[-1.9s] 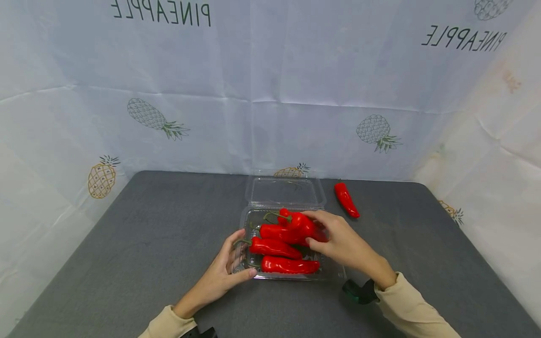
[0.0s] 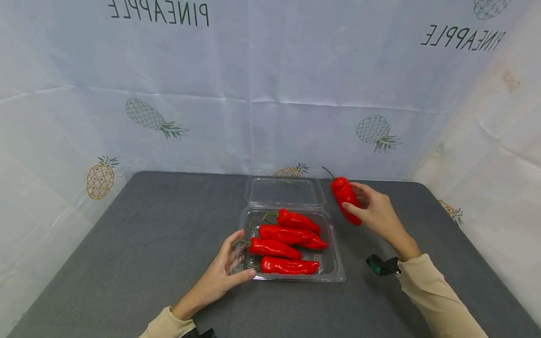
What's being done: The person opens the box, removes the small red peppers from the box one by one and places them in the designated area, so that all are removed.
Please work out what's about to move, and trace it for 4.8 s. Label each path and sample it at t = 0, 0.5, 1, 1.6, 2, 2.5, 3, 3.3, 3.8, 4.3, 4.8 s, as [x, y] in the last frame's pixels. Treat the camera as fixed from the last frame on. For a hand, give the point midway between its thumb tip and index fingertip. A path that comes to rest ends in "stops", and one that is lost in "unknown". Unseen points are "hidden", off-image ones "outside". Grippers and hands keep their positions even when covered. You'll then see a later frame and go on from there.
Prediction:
small red pepper: [347, 200] [357, 196] [362, 196] stops
right hand: [350, 195] [358, 191] [365, 189] [369, 190] [369, 191] [368, 191] [368, 191] [368, 193] [367, 194] [365, 191] [356, 192]

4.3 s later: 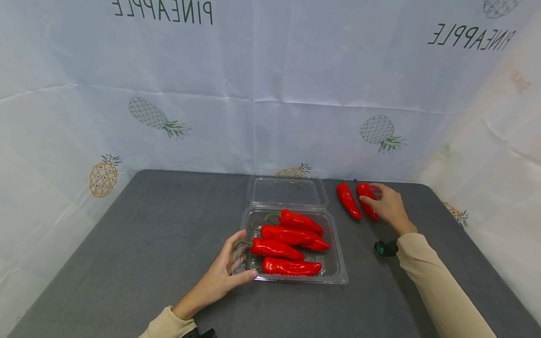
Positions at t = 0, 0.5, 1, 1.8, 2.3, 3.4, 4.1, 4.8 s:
small red pepper: [300, 222] [300, 222] [300, 222] [300, 222] [300, 222] [300, 223] [300, 220] [307, 209]
right hand: [368, 193] [359, 193] [344, 199] [322, 211] [310, 219] [301, 227] [302, 222] [311, 214]

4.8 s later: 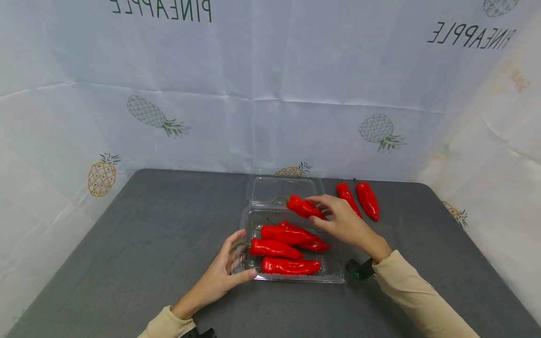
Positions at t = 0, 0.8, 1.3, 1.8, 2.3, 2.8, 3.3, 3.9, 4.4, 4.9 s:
small red pepper: [306, 208] [324, 199] [338, 194] [354, 188] [372, 187] [383, 190] [388, 192] [389, 196] stops
right hand: [310, 213] [330, 203] [345, 198] [362, 193] [379, 189] [390, 190] [392, 192] [395, 196] [395, 199] [393, 202]

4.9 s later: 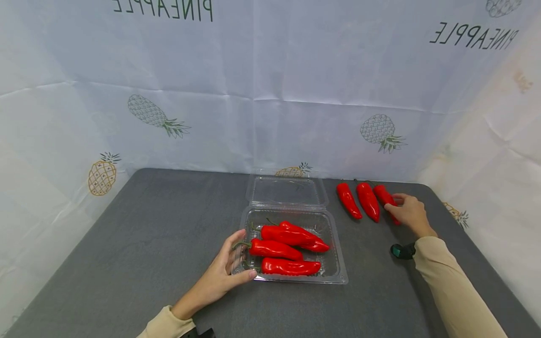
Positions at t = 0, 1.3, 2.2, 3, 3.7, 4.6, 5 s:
right hand: [394, 203] [382, 196] [351, 206] [324, 219] [302, 235] [294, 243] [294, 246]

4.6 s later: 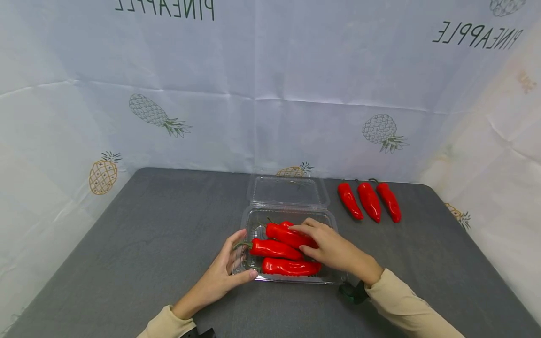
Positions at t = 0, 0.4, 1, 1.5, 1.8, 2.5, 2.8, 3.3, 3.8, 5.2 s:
small red pepper: [289, 236] [290, 236] [290, 236] [298, 227] [309, 220] [338, 207] [350, 202] [365, 197] [381, 193] [410, 195]
right hand: [295, 243] [295, 246] [292, 244] [301, 233] [313, 225] [345, 212] [356, 207] [371, 202] [388, 198] [417, 199]

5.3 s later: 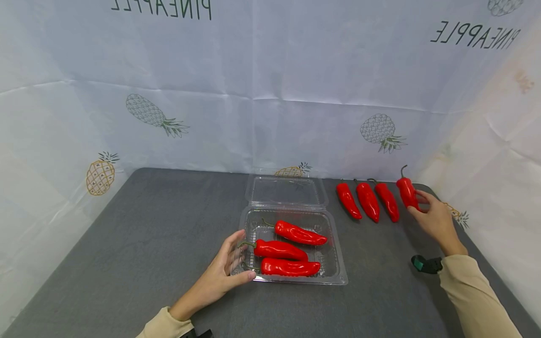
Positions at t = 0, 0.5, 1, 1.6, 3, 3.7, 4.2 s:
right hand: [416, 199] [418, 205] [418, 209] [416, 207] [401, 204] [373, 208] [354, 214]

